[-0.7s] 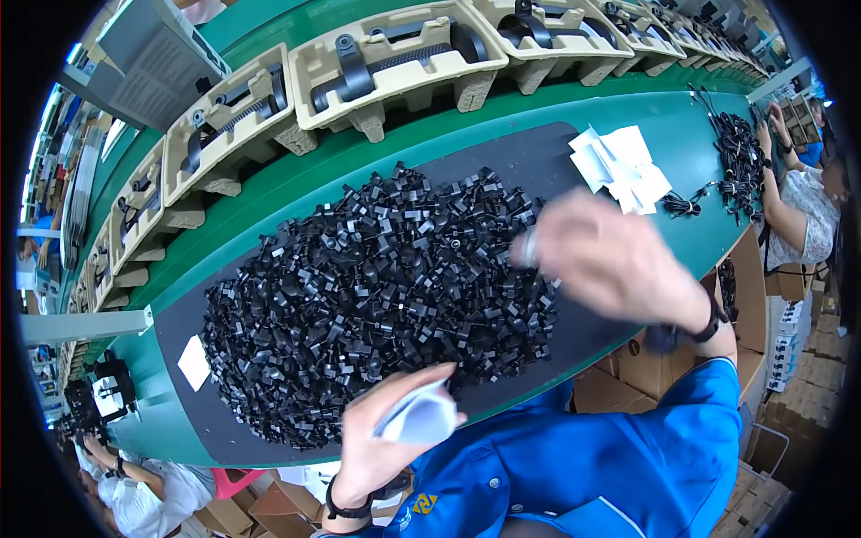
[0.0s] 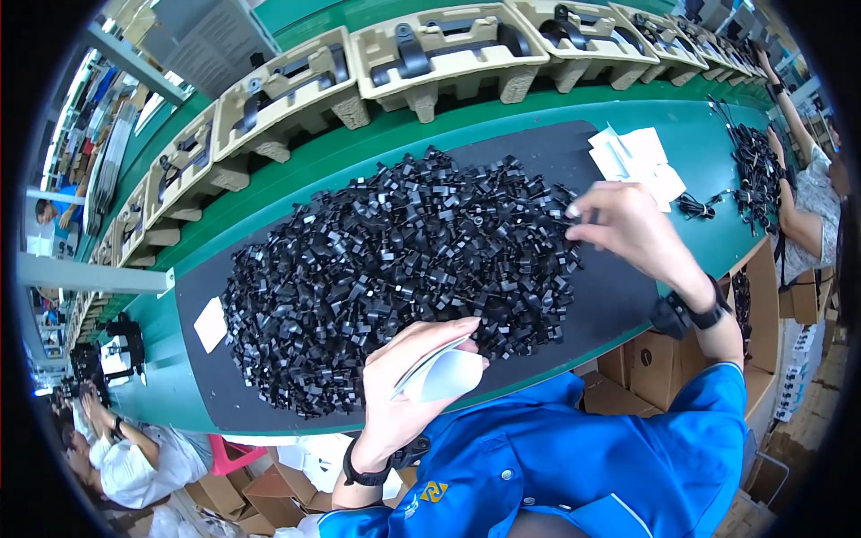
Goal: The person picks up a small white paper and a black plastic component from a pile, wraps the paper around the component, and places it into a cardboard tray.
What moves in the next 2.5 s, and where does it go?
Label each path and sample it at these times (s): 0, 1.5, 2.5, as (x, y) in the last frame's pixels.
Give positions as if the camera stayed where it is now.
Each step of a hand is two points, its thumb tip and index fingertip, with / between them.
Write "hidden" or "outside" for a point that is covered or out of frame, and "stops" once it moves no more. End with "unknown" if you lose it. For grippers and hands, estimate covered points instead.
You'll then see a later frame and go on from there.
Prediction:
stack of small white papers: (441, 373) (435, 351) (458, 338)
single small white paper: hidden (516, 365) (522, 342)
left hand: (480, 375)/(473, 320) (484, 358)/(442, 289) (493, 344)/(438, 275)
right hand: (574, 240)/(574, 219) (545, 346)/(524, 340) (535, 335)/(544, 315)

